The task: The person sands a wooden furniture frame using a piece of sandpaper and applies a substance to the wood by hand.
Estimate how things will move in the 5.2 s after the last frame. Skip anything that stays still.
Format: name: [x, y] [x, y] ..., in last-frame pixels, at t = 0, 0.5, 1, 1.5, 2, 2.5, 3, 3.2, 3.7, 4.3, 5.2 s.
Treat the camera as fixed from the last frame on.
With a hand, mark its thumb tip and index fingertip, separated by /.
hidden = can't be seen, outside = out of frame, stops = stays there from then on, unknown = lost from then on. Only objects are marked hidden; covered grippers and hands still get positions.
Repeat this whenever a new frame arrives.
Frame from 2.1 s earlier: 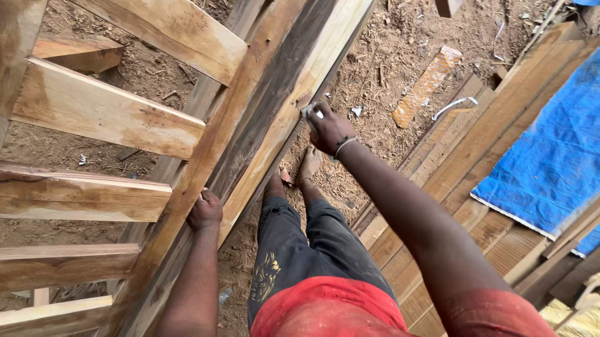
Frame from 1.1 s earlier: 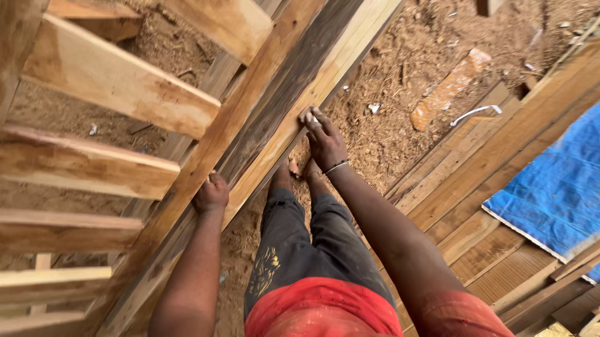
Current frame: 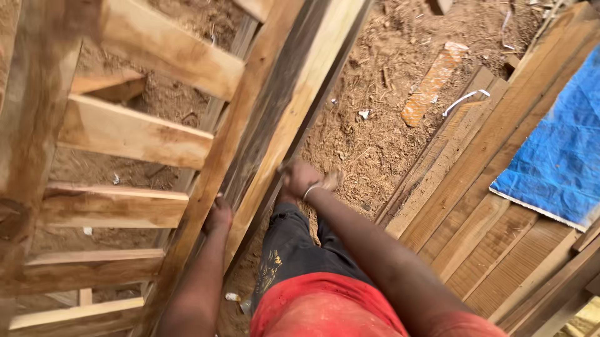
flat metal scraper blade: [285, 170] [389, 230] [447, 260] [579, 215] outside outside outside outside outside outside outside
left hand: [217, 189]/[210, 188] [236, 206]/[215, 200] [349, 183]/[339, 170] [436, 114]/[424, 106] [590, 54]/[573, 54] outside outside outside outside outside outside
right hand: [285, 173]/[280, 165] [384, 227]/[384, 224] [443, 261]/[440, 256] outside/[598, 194] outside outside outside outside outside outside outside

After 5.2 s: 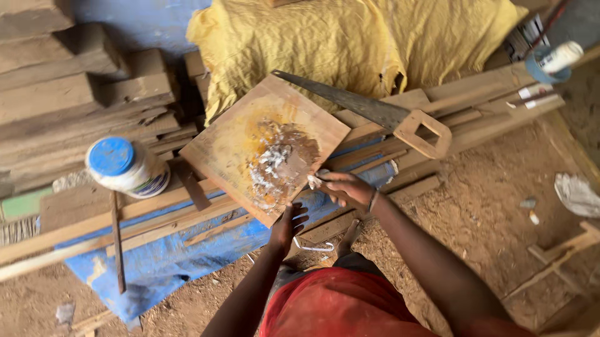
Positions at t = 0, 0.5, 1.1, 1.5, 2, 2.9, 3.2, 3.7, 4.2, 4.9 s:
flat metal scraper blade: [328, 187] [363, 239] [394, 330] outside outside outside outside outside outside outside
left hand: [289, 205]/[301, 205] [333, 244]/[325, 242] [328, 252]/[322, 247] [343, 268]/[338, 261] [380, 263]/[375, 261] [488, 271]/[483, 266] [520, 320]/[513, 313] outside outside outside
right hand: [329, 186]/[320, 180] [360, 236]/[356, 236] [390, 331]/[390, 330] outside outside outside outside outside outside outside

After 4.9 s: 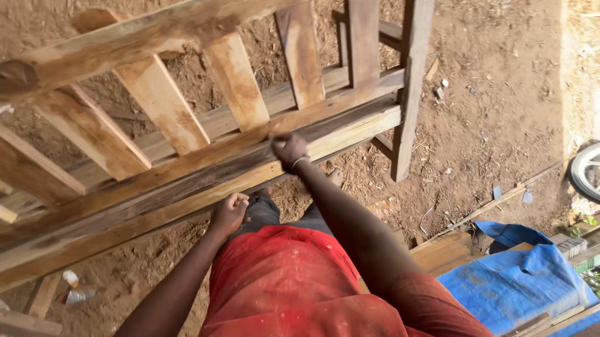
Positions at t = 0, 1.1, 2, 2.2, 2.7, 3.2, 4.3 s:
flat metal scraper blade: [278, 143] [356, 152] [368, 143] [377, 130] [371, 136] [379, 129] [400, 122]
left hand: [247, 201]/[247, 198] [316, 145]/[318, 142] [344, 118]/[339, 116] [343, 123]/[340, 122] stops
right hand: [275, 144]/[276, 140] [351, 160]/[359, 144] [364, 147]/[366, 134] [372, 134]/[377, 128] [366, 150]/[367, 133] [376, 142]/[375, 127] [398, 122]/[398, 119]

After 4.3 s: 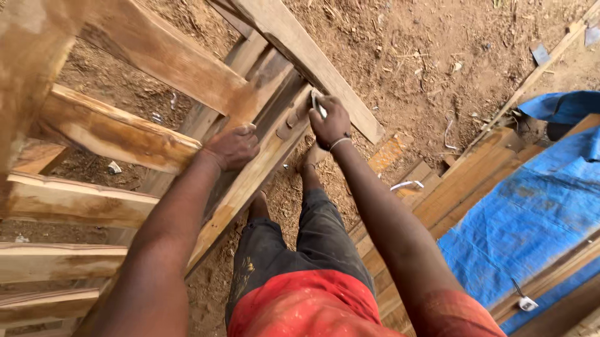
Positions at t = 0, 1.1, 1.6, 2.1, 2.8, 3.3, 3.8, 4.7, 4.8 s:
flat metal scraper blade: [319, 107] [295, 154] [297, 153] [302, 128] [306, 116] [313, 99] [316, 109] [321, 125] [317, 127]
right hand: [314, 112]/[317, 101] [297, 152]/[296, 141] [289, 161]/[296, 148] [303, 136]/[304, 123] [302, 116]/[302, 115] [324, 116]/[309, 102] [319, 128]/[311, 111] [325, 121]/[322, 103] [321, 121]/[325, 102]

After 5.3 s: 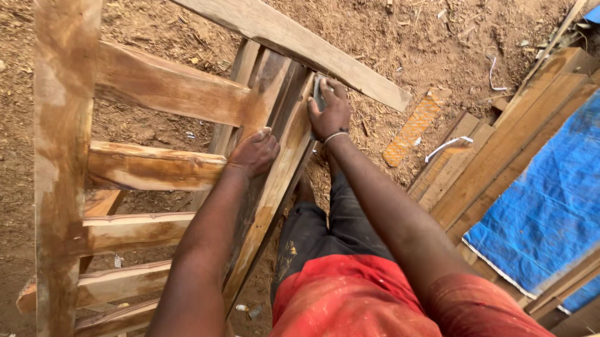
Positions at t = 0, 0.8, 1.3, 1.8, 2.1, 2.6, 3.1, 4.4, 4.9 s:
flat metal scraper blade: [319, 95] [318, 90] [327, 94] [313, 90] [315, 106] [323, 94] [325, 98] [334, 90] [340, 123]
right hand: [310, 99]/[323, 81] [302, 101]/[322, 86] [318, 103]/[329, 83] [303, 99]/[317, 83] [312, 110]/[316, 107] [311, 103]/[330, 81] [322, 107]/[325, 95] [334, 72]/[331, 82] [336, 124]/[330, 111]

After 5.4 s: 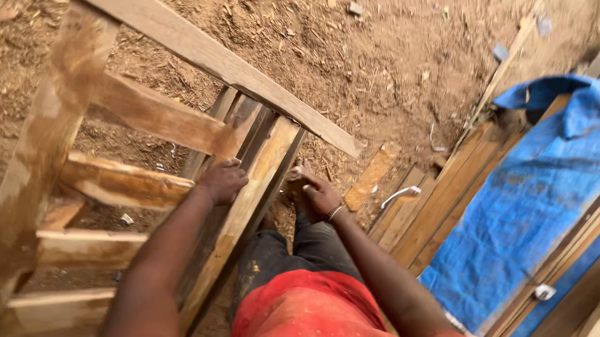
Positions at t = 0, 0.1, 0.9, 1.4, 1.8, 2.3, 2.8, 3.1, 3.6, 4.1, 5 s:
flat metal scraper blade: [299, 192] [297, 197] [280, 208] [306, 216] [311, 224] [319, 218] [337, 200] [323, 219] [298, 249] [299, 152] [298, 144]
left hand: [241, 185]/[243, 181] [253, 190]/[251, 188] [283, 210]/[288, 212] [309, 219]/[310, 219] [312, 225]/[316, 237] [322, 221]/[322, 230] [331, 204]/[338, 194] [316, 223]/[330, 221] [289, 248]/[307, 247] [253, 206]/[246, 195] [233, 187]/[227, 184]
right hand: [305, 187]/[299, 172] [302, 188]/[295, 171] [320, 113]/[285, 120] [318, 112]/[283, 125] [322, 111]/[291, 127] [329, 132]/[308, 138] [319, 182]/[299, 174] [314, 189]/[302, 178] [306, 231]/[298, 225] [297, 161]/[301, 147] [296, 150]/[297, 139]

